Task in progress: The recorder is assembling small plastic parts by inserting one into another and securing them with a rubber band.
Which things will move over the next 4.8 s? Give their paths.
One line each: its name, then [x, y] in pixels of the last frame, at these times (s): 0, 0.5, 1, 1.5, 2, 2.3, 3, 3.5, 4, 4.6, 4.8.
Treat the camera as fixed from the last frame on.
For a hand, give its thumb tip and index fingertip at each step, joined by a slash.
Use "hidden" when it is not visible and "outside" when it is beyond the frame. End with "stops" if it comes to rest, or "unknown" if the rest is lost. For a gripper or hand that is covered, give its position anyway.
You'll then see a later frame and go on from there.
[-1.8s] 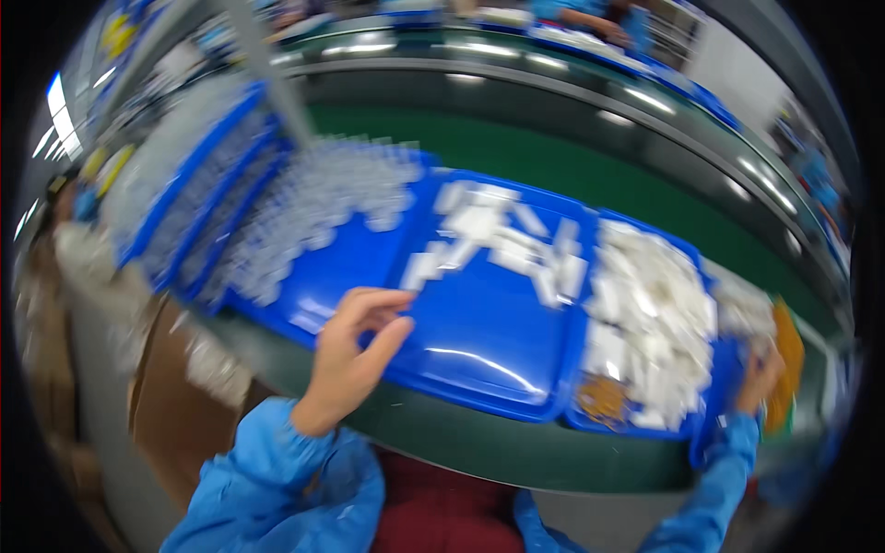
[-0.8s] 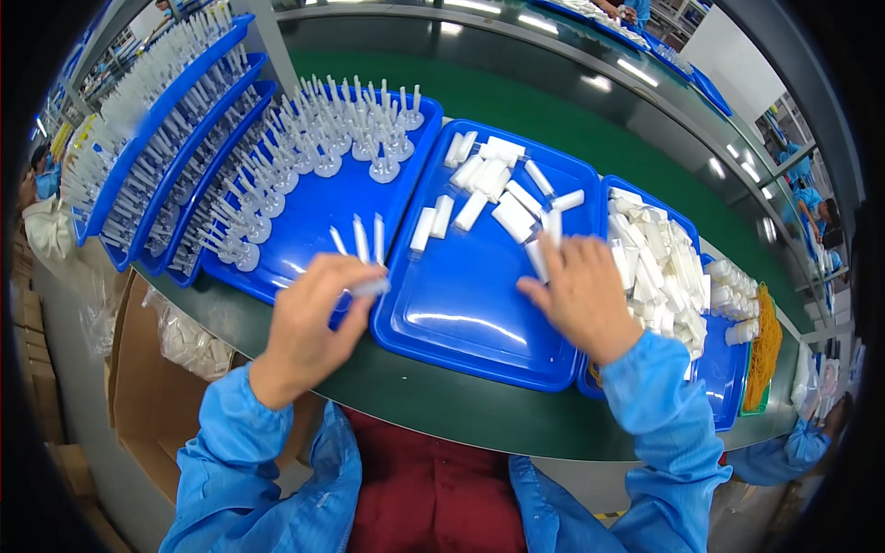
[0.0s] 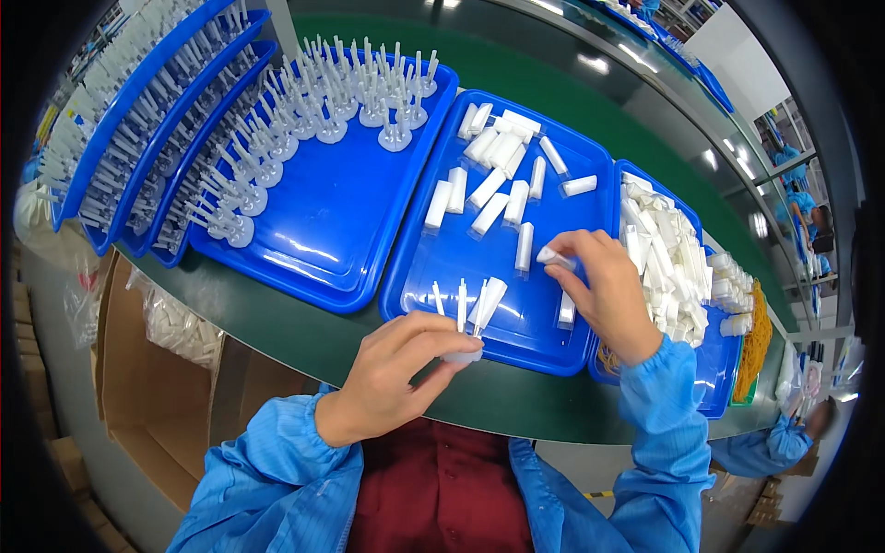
clear pronged plastic base: [462, 351] [489, 403] [495, 414] [496, 401] [500, 410] [515, 427] [477, 368] [504, 401] [497, 388] [441, 338] [478, 380]
white plastic tube: [555, 257] [575, 353] [569, 382] [524, 383] [532, 373] [543, 393] [489, 332] [493, 352] [492, 329] [415, 293] [473, 330]
white plastic tube: [567, 310] [567, 310] [567, 310] [567, 310] [576, 323] [572, 371] [499, 337] [525, 362] [524, 339] [448, 301] [486, 339]
white plastic tube: [524, 247] [524, 247] [524, 247] [524, 247] [524, 247] [524, 247] [523, 248] [555, 312] [537, 352] [465, 302] [507, 351]
white plastic tube: [488, 301] [488, 301] [488, 301] [488, 301] [488, 301] [488, 301] [488, 301] [488, 301] [488, 301] [505, 290] [556, 285]
left hand: [456, 361]/[474, 342] [481, 413]/[496, 397] [488, 425]/[505, 403] [486, 407]/[499, 391] [481, 412]/[508, 397] [496, 432]/[528, 422] [462, 377]/[471, 363] [492, 417]/[525, 408] [491, 405]/[506, 388] [431, 348]/[441, 334] [455, 387]/[488, 382]
right hand: [555, 275]/[558, 252] [592, 300]/[574, 338] [574, 329]/[565, 361] [542, 337]/[540, 341] [594, 291]/[570, 307] [571, 315]/[568, 353] [544, 275]/[530, 245] [569, 293]/[558, 265] [524, 354]/[553, 312] [514, 306]/[510, 263] [564, 281]/[560, 237]

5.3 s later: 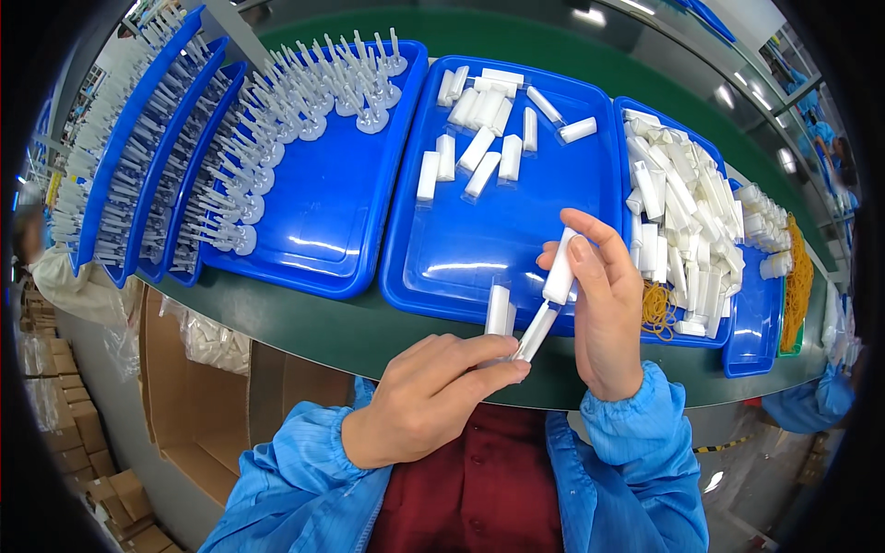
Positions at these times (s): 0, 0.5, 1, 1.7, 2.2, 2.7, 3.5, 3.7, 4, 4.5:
clear pronged plastic base: [506, 362] [504, 365] [504, 373] [529, 381] [524, 363] [525, 321] [576, 308] [497, 225] [540, 267] [606, 340]
white plastic tube: [560, 267] [558, 315] [530, 328] hidden hidden hidden hidden hidden hidden hidden
yellow rubber band: hidden hidden hidden hidden [649, 293] [621, 300] [558, 314] [572, 284] hidden hidden
left hand: [490, 378]/[519, 366] [494, 382]/[511, 367] [484, 386]/[491, 375] [566, 393]/[567, 366] [566, 385]/[556, 354] [582, 339]/[570, 294] [606, 352]/[582, 319] [569, 251]/[554, 252] [651, 390]/[669, 343] [631, 373]/[633, 228]
right hand: [577, 238]/[564, 216] [544, 308]/[570, 261] [521, 327]/[535, 278] [518, 407]/[544, 332] [652, 307]/[653, 295] [696, 287]/[707, 285] [606, 357]/[615, 310] [765, 368]/[697, 373] [668, 255]/[664, 200] [602, 351]/[627, 316]

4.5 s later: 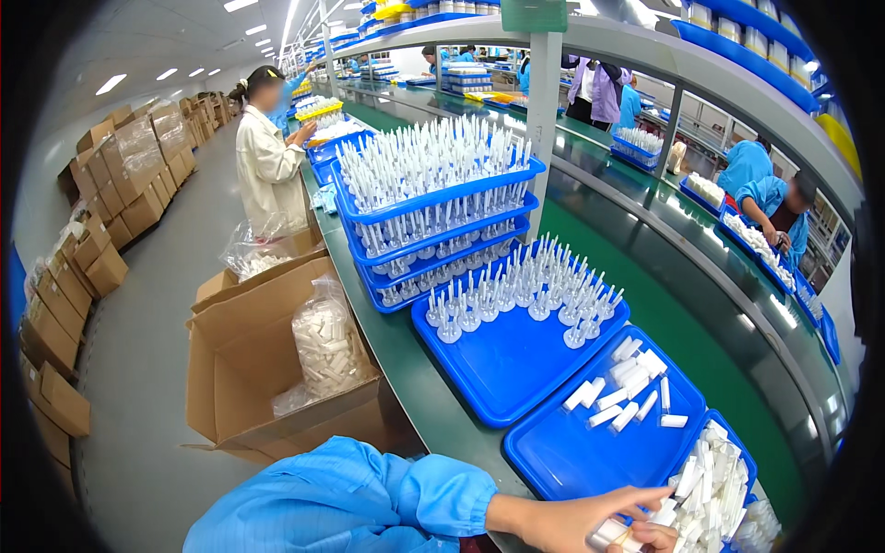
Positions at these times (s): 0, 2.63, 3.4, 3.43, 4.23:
clear pronged plastic base: hidden hidden [519, 387] [519, 393] [552, 502]
left hand: outside/[669, 482] [522, 332]/[533, 325] [511, 395]/[520, 382] [508, 401]/[516, 386] [540, 504]/[555, 497]

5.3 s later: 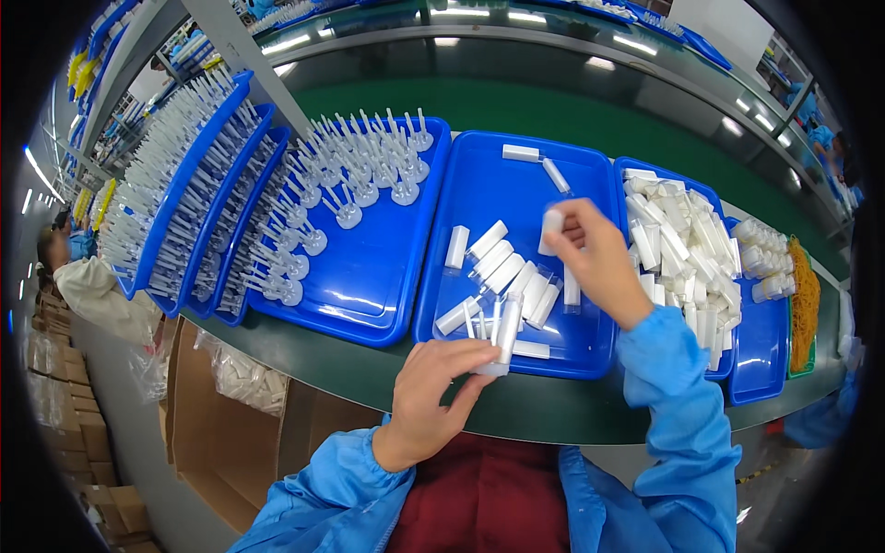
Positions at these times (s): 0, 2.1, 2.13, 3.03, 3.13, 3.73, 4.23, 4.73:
clear pronged plastic base: [489, 365] [519, 378] [522, 379] [536, 371] [532, 372] [526, 370] [496, 360] [535, 392]
white plastic tube: [507, 332] [510, 341] [512, 343] hidden hidden hidden [471, 317] [519, 346]
white plastic tube: [552, 231] [540, 347] [542, 349] [554, 345] [523, 332] [505, 324] [492, 318] [530, 348]
white plastic tube: [571, 286] [569, 286] [565, 288] [591, 324] [579, 342] [543, 331] [513, 324] [557, 364]
left hand: [484, 373]/[490, 352] [504, 402]/[532, 389] [504, 401]/[534, 388] [522, 394]/[533, 371] [518, 401]/[527, 380] [511, 379]/[506, 364] [482, 371]/[494, 359] [515, 409]/[541, 394]
right hand: [548, 239]/[549, 208] [589, 278]/[581, 247] [584, 279]/[575, 248] [598, 325]/[604, 281] [586, 336]/[592, 290] [582, 319]/[571, 284] [582, 304]/[571, 285] [590, 289]/[574, 267]

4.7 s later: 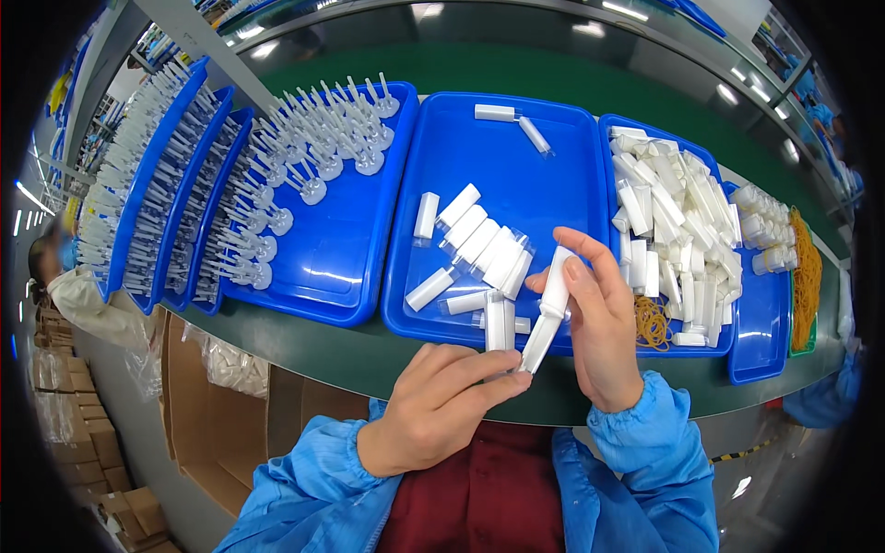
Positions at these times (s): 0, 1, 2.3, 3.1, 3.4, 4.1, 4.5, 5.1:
clear pronged plastic base: [514, 373] [501, 395] [500, 369] [482, 373] [483, 374] [497, 377] [483, 372] [502, 371]
white plastic tube: [495, 322] [487, 348] hidden hidden hidden hidden hidden hidden
white plastic tube: [557, 282] [532, 357] hidden hidden hidden hidden hidden hidden
yellow rubber band: hidden hidden hidden hidden hidden [671, 282] [634, 316] [576, 361]
left hand: [494, 391]/[519, 376] [523, 412]/[477, 300] [543, 387]/[525, 374] [527, 390]/[509, 375] [526, 392]/[509, 375] [540, 392]/[521, 383] [531, 387]/[513, 378] [552, 369]/[536, 352]
right hand: [573, 258]/[556, 233] [524, 365]/[532, 313] [633, 309]/[641, 306] [667, 285]/[672, 284] [623, 314]/[628, 310] [687, 268]/[684, 267] [678, 246]/[682, 225] [603, 372]/[606, 373]

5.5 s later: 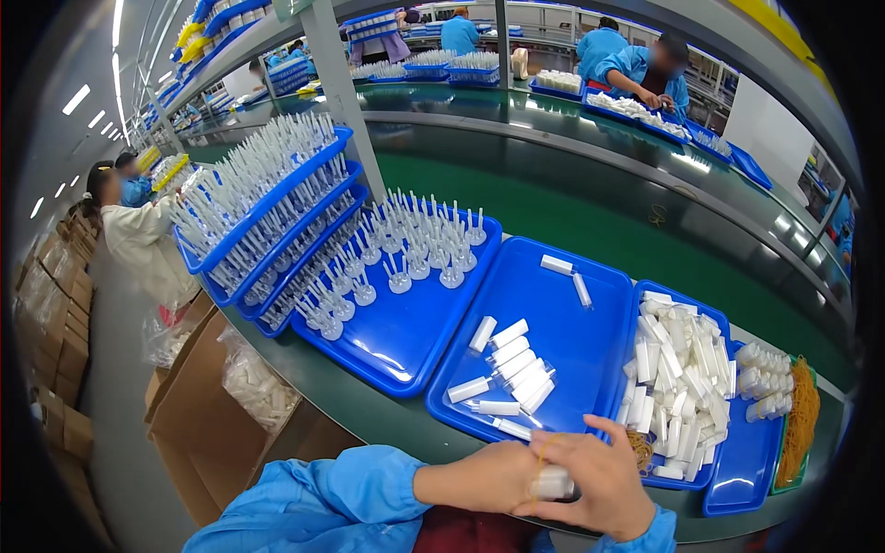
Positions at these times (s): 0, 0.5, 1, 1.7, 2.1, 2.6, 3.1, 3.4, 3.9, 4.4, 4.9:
clear pronged plastic base: [549, 484] [542, 468] [558, 470] [769, 426] [770, 405] hidden hidden hidden hidden hidden hidden
clear pronged plastic base: hidden hidden hidden hidden hidden hidden hidden hidden [477, 354] [525, 489] [521, 489]
white plastic tube: [538, 395] [538, 395] [538, 395] [538, 395] [538, 395] [538, 395] [545, 402] [548, 405] [612, 403] [592, 443] [566, 468]
yellow rubber band: [582, 453] [598, 436] [573, 468] hidden hidden hidden hidden hidden hidden hidden hidden
left hand: [556, 503]/[554, 476] [568, 469]/[584, 425] [556, 479]/[576, 384] [550, 467]/[578, 401] [512, 441]/[533, 400] [466, 393]/[480, 366] [449, 283]/[452, 278] [463, 291]/[466, 279] [478, 368]/[487, 348] [516, 501]/[535, 483] [509, 498]/[527, 484]
right hand: [527, 501]/[552, 442] [665, 425]/[660, 386] [532, 488]/[564, 443] [768, 422]/[787, 412] [761, 415]/[774, 409] [757, 429]/[763, 427] [558, 409]/[550, 399] [568, 415]/[556, 399] [616, 420]/[615, 396] [614, 394]/[597, 428] [584, 423]/[583, 445]

